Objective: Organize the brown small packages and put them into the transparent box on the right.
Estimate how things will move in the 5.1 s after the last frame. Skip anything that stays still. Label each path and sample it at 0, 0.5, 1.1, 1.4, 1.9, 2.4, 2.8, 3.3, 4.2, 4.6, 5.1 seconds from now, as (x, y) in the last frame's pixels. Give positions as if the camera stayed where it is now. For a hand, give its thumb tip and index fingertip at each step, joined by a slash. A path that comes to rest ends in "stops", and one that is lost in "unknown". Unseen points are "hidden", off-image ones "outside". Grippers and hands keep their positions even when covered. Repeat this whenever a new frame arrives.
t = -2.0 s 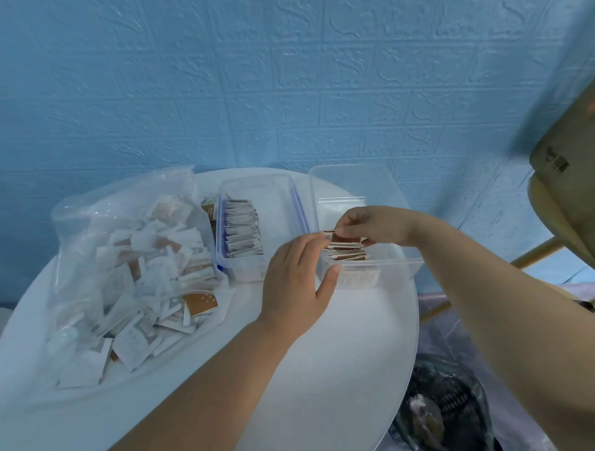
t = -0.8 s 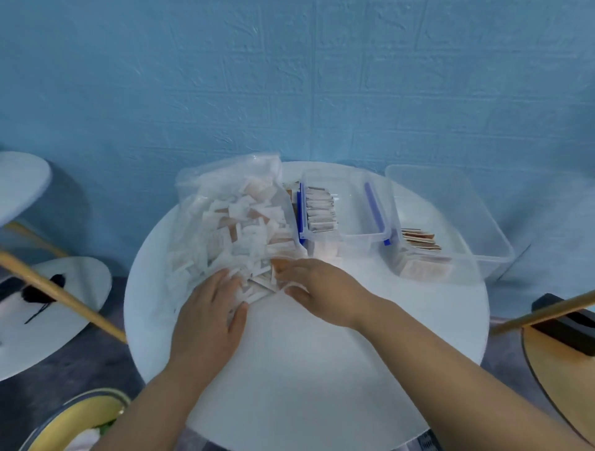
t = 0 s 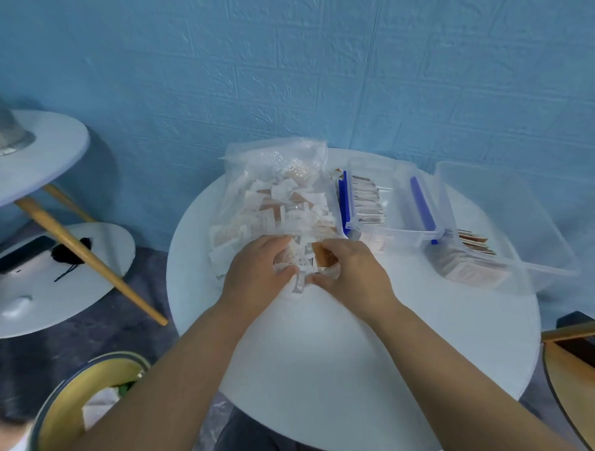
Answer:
bunch of brown packets: (286, 251) (277, 235) (275, 241) (278, 244) (309, 258) (287, 286) (283, 256) (296, 255) (312, 249) (341, 253) (278, 226)
left hand: (293, 261)/(289, 230) (264, 233)/(258, 229) (263, 242)/(263, 240) (266, 245)/(267, 242) (281, 248)/(292, 244) (284, 280)/(281, 278) (278, 254)/(271, 243) (289, 250)/(283, 241) (283, 235)/(296, 232) (333, 254)/(328, 240) (276, 225)/(264, 213)
right hand: (304, 277)/(317, 258) (307, 270)/(315, 248) (323, 251)/(329, 255) (328, 256)/(328, 249) (332, 244)/(340, 239) (316, 280)/(309, 274) (314, 268)/(317, 252) (312, 273)/(311, 253) (342, 237)/(338, 238) (357, 255)/(357, 252) (312, 286)/(310, 256)

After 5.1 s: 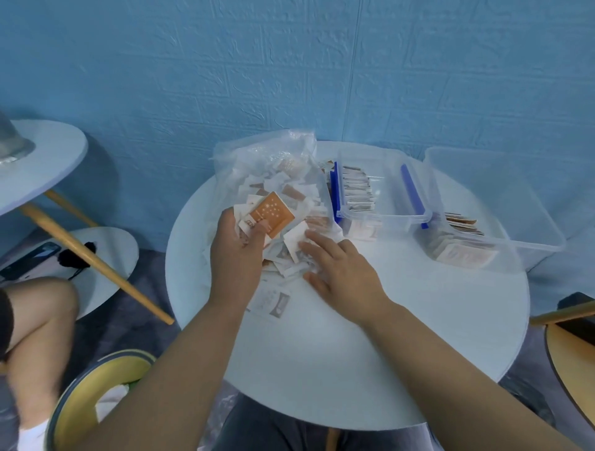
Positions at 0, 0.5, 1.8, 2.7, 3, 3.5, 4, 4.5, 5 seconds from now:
bunch of brown packets: (268, 216) (334, 241) (375, 290) (484, 198) (462, 192) (458, 210) stops
left hand: (265, 215)/(254, 204) (329, 244)/(328, 232) (367, 296)/(364, 257) (457, 222)/(439, 195) (458, 232)/(439, 211) (456, 231)/(440, 210) (438, 226)/(436, 211) (275, 280)/(271, 268) (266, 273)/(270, 262)
right hand: (305, 273)/(303, 245) (351, 242)/(354, 227) (376, 290)/(374, 272) (485, 200)/(484, 189) (466, 192)/(460, 183) (445, 205)/(442, 206) (448, 193)/(444, 190) (316, 272)/(306, 266) (297, 264)/(307, 236)

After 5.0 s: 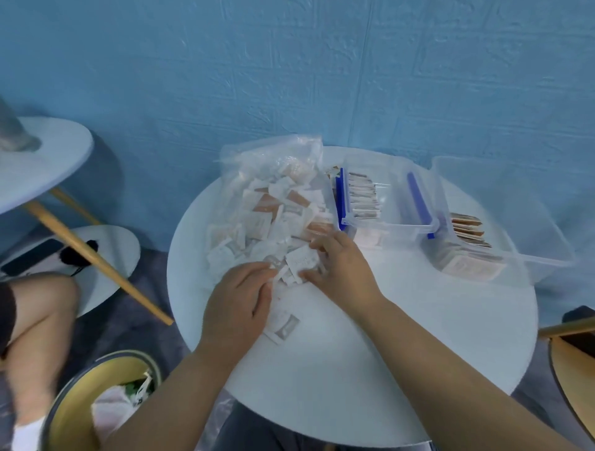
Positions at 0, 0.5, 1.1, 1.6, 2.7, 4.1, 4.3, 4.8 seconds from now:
white packet with grey label: (281, 325) (281, 325) (281, 325) (281, 325) (281, 325) (281, 325) (281, 325) (293, 306)
bunch of white packets: hidden (266, 269) (262, 247) (248, 225) (268, 243) (288, 262) (270, 255) (274, 261)
left hand: (269, 280)/(274, 269) (276, 272)/(271, 240) (261, 246)/(261, 240) (244, 222)/(242, 215) (262, 246)/(262, 237) (289, 263)/(283, 249) (269, 255)/(260, 245) (273, 259)/(264, 245)
right hand: (300, 271)/(312, 243) (314, 252)/(311, 230) (287, 246)/(289, 239) (266, 274)/(262, 239) (288, 281)/(286, 242) (297, 268)/(298, 252) (300, 283)/(302, 271) (284, 322)/(299, 297)

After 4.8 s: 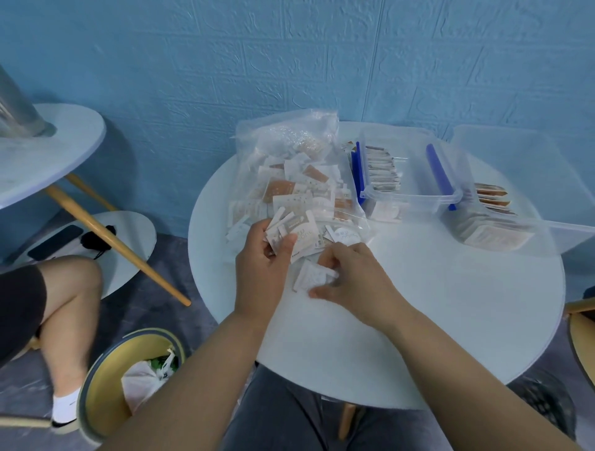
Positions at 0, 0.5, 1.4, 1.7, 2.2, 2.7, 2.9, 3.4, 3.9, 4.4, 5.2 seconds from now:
white packet with grey label: (314, 277) (383, 255) hidden hidden hidden hidden hidden hidden hidden hidden hidden
bunch of white packets: (294, 233) (360, 241) (395, 257) (395, 254) (396, 255) (405, 177) (392, 146) (388, 129) (376, 145) stops
left hand: (293, 231)/(283, 218) (354, 243)/(356, 227) (405, 265)/(397, 228) (392, 255)/(382, 218) (389, 263)/(378, 244) (399, 180)/(392, 163) (384, 147)/(378, 138) (370, 167)/(373, 159) (369, 167)/(367, 155) stops
right hand: (306, 293)/(320, 268) (376, 260)/(388, 239) (396, 264)/(402, 222) (401, 264)/(399, 229) (397, 263)/(396, 236) (408, 187)/(403, 161) (399, 149)/(392, 130) (396, 131)/(393, 118) (382, 150)/(379, 142) (382, 139)/(377, 142) (380, 139)/(375, 138)

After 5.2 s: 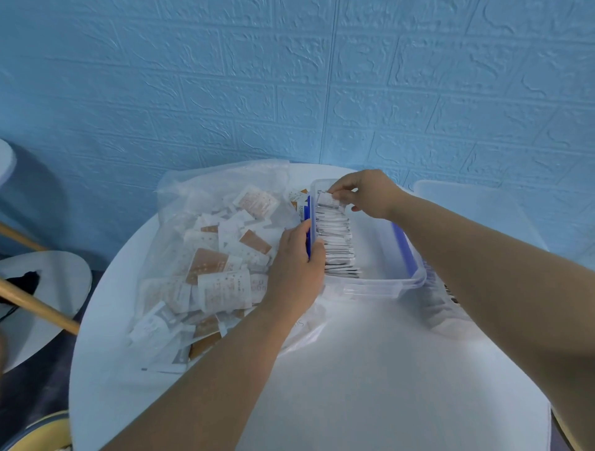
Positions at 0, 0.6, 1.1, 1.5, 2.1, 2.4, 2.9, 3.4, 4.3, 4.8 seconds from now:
bunch of white packets: hidden hidden hidden hidden hidden hidden hidden (223, 342) (220, 353) (217, 375)
left hand: (316, 237)/(315, 218) (315, 237)/(317, 218) (317, 236)/(318, 221) (316, 236)/(316, 218) (226, 320)/(247, 338) (190, 357)/(213, 314) (229, 383)/(241, 356) (230, 361)/(220, 318) (189, 356)/(198, 343) (223, 384)/(214, 367)
right hand: (334, 194)/(329, 192) (338, 191)/(330, 193) (337, 195)/(342, 187) (337, 198)/(335, 189) (299, 291)/(283, 285) (282, 341)/(265, 314) (283, 364)/(280, 336) (251, 355)/(271, 308) (259, 344)/(250, 325) (241, 365)/(238, 356)

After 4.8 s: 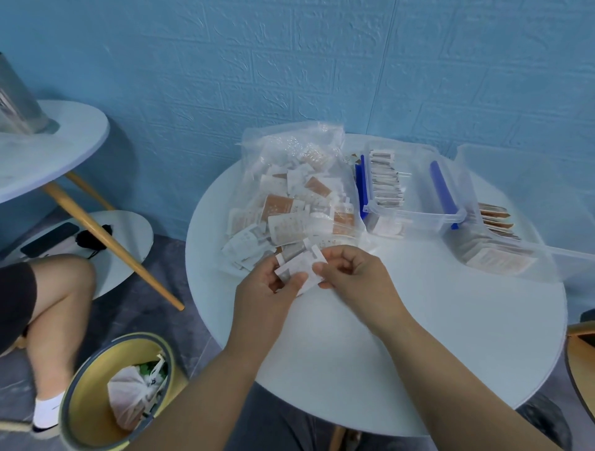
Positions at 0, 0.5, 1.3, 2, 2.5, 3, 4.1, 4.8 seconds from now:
bunch of white packets: (300, 265) (288, 216) (291, 227) (309, 227) (402, 273) (394, 280) (423, 240) (436, 189)
left hand: (304, 272)/(301, 255) (285, 213)/(285, 201) (284, 230)/(282, 209) (304, 228)/(303, 215) (408, 279)/(403, 263) (396, 288)/(389, 244) (417, 244)/(405, 236) (394, 209)/(390, 205)
right hand: (316, 262)/(315, 255) (325, 246)/(314, 236) (311, 244)/(312, 212) (376, 225)/(365, 224) (414, 278)/(417, 273) (400, 284)/(396, 257) (427, 246)/(416, 229) (441, 186)/(438, 178)

